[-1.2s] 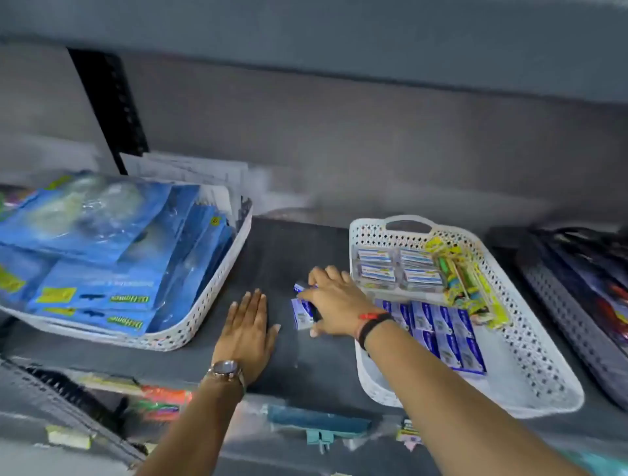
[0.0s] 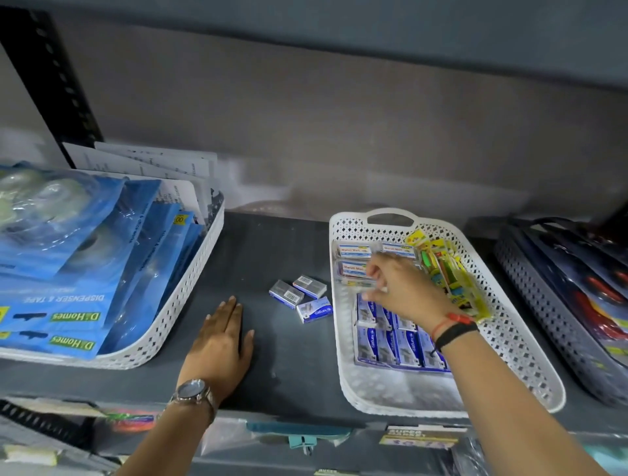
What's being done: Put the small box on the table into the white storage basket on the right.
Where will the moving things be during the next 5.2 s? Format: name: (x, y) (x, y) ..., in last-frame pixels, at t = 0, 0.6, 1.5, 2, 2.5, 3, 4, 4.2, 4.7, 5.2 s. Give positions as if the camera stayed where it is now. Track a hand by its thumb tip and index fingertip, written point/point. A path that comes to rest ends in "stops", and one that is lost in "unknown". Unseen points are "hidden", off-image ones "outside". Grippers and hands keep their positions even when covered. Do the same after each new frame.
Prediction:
small blue and white box: (315, 310) (345, 309) (390, 307) hidden hidden hidden hidden hidden hidden hidden
small blue and white box: (286, 293) (286, 293) (286, 293) (286, 293) (287, 288) (378, 318) hidden hidden hidden hidden
small blue and white box: (310, 287) (310, 287) (310, 287) (310, 287) (310, 287) (310, 287) (310, 287) (296, 284) (334, 262) (402, 301)
right hand: (362, 296)/(363, 275) (309, 303)/(313, 296) (383, 329)/(379, 287) (342, 255)/(332, 241) (295, 292)/(270, 274) (381, 348)/(378, 302) (313, 266)/(315, 253) (294, 287)/(305, 272) (328, 252)/(321, 251) (405, 300)/(392, 287)

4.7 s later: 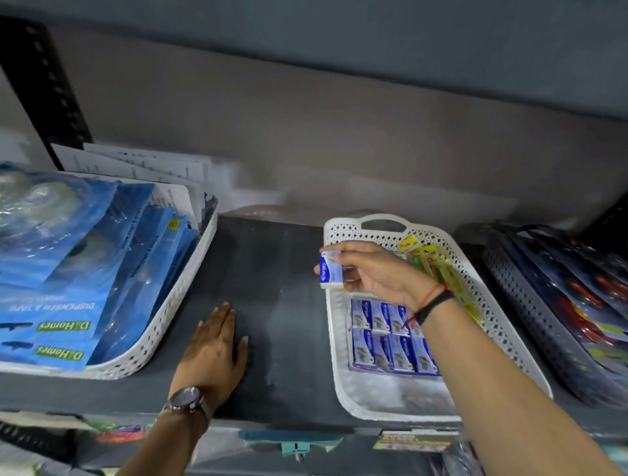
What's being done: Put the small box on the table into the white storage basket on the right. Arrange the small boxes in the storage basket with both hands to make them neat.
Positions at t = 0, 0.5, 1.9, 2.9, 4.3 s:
small blue and white box: (331, 269) (397, 307) (386, 348) hidden hidden
block of small blue boxes: (392, 339) (392, 339) (392, 339) (408, 339) (408, 343)
left hand: (246, 336)/(230, 318) (238, 345)/(227, 323) (350, 317)/(334, 287) (397, 361)/(387, 328) (377, 377)/(382, 279)
right hand: (325, 259)/(318, 257) (400, 306)/(388, 293) (416, 338)/(426, 335) (400, 352)/(436, 318) (424, 386)/(400, 291)

